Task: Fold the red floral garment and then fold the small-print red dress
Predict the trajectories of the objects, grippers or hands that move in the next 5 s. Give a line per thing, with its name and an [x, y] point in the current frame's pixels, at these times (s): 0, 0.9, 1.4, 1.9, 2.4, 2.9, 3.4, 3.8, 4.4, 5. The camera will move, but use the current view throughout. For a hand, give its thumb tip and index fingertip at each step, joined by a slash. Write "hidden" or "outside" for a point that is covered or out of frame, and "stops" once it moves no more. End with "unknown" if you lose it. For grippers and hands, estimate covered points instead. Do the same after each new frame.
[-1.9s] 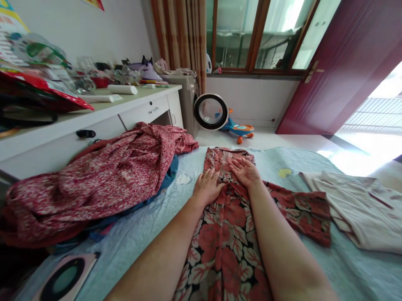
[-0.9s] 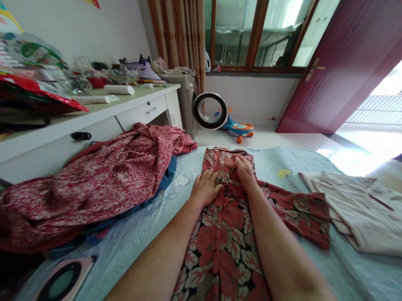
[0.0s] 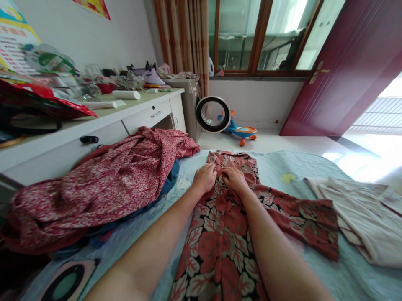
red floral garment: [227, 214] [226, 215] [226, 217] [226, 218] [226, 217] [227, 217] [228, 217] [228, 217] [230, 217] [232, 222]
left hand: [216, 172]/[216, 168] [213, 162]/[215, 160] [211, 162]/[214, 160] [218, 166]/[222, 167] [222, 165]/[222, 165] stops
right hand: [224, 177]/[219, 173] [224, 177]/[219, 172] [223, 177]/[219, 172] [223, 177]/[220, 172] [232, 173]/[226, 167] [242, 168]/[238, 165] [248, 172]/[244, 172] [247, 173]/[245, 174] [251, 179]/[253, 184] [302, 203]/[309, 204]

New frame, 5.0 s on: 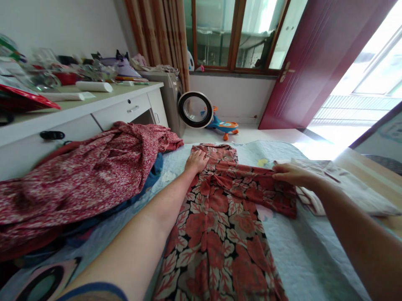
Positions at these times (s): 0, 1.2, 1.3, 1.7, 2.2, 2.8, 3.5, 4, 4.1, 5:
left hand: [208, 158]/[206, 155] [209, 157]/[204, 149] [208, 157]/[204, 150] [207, 156]/[203, 154] [206, 151]/[205, 153] [206, 185]/[209, 182] [209, 182]/[209, 182] [206, 181]/[208, 182] [206, 181]/[208, 181] unknown
right hand: [271, 180]/[276, 180] [262, 182]/[259, 176] [239, 185]/[237, 186] [225, 191]/[223, 188] [226, 188]/[223, 188] [228, 184]/[225, 185] [229, 182]/[225, 183] [231, 184]/[226, 182] [231, 184]/[226, 181] [238, 168]/[235, 170]

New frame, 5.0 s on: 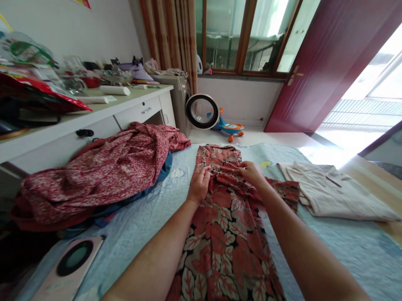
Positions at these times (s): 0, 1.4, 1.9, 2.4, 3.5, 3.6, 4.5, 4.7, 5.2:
red floral garment: [222, 202] [223, 202] [221, 204] [221, 203] [221, 204] [220, 205] [219, 213] [220, 214] [220, 222]
right hand: [241, 169]/[238, 170] [243, 169]/[246, 172] [271, 181]/[271, 180] [281, 184]/[278, 182] [292, 173]/[289, 168] [291, 169]/[289, 164] [210, 245]/[192, 232] [202, 255]/[183, 240] [223, 230]/[218, 222]

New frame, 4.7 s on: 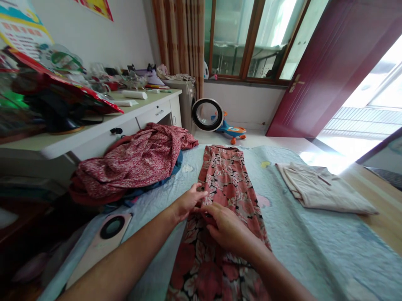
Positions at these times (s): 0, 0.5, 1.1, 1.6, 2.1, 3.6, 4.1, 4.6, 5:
left hand: [209, 193]/[205, 187] [207, 219]/[203, 200] [199, 235]/[207, 225] [198, 244]/[204, 230] [206, 190]/[211, 187] [218, 164]/[216, 160] stops
right hand: [213, 226]/[198, 215] [228, 211]/[224, 205] [236, 189]/[232, 190] [237, 183]/[233, 180] [234, 184]/[230, 179] [238, 184]/[233, 181] [237, 183]/[232, 182] [238, 186]/[234, 184] [234, 181]/[229, 179]

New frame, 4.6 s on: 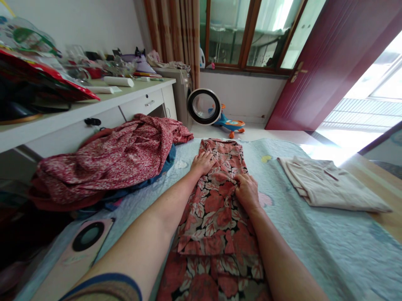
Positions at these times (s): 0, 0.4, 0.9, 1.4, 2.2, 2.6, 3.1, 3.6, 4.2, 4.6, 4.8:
red floral garment: [220, 198] [220, 199] [219, 198] [220, 197] [221, 199] [221, 199] [221, 198] [220, 196] [223, 201] [224, 207] [224, 210]
left hand: [216, 159]/[213, 155] [216, 160]/[214, 154] [216, 160]/[214, 155] [210, 152]/[210, 151] [210, 147]/[210, 145] [207, 146]/[211, 144] [211, 150]/[214, 150] [204, 174]/[207, 166] [200, 228]/[205, 217] [192, 235]/[200, 225] [193, 238]/[200, 229]
right hand: [237, 183]/[232, 180] [232, 178]/[227, 176] [232, 181]/[227, 180] [228, 186]/[221, 184] [228, 185]/[222, 184] [228, 185]/[222, 184] [228, 186]/[222, 184] [231, 185]/[224, 180] [233, 183]/[227, 180] [233, 182]/[229, 180] [236, 203]/[232, 204]

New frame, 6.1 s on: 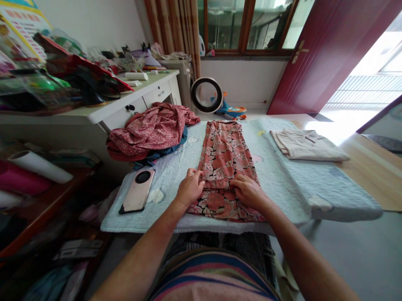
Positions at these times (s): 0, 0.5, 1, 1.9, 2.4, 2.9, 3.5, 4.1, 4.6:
left hand: [202, 181]/[204, 176] [199, 189]/[204, 186] [200, 189]/[203, 188] [216, 149]/[219, 146] [220, 135]/[220, 134] [220, 135]/[219, 133] [217, 137]/[219, 138] [214, 136]/[218, 135] [214, 135]/[216, 135]
right hand: [237, 188]/[230, 189] [234, 185]/[231, 188] [233, 190]/[231, 193] [232, 145]/[232, 147] [233, 147]/[231, 148] [231, 146]/[233, 148] [233, 147]/[234, 152] [231, 151]/[228, 151] [227, 151]/[224, 147]

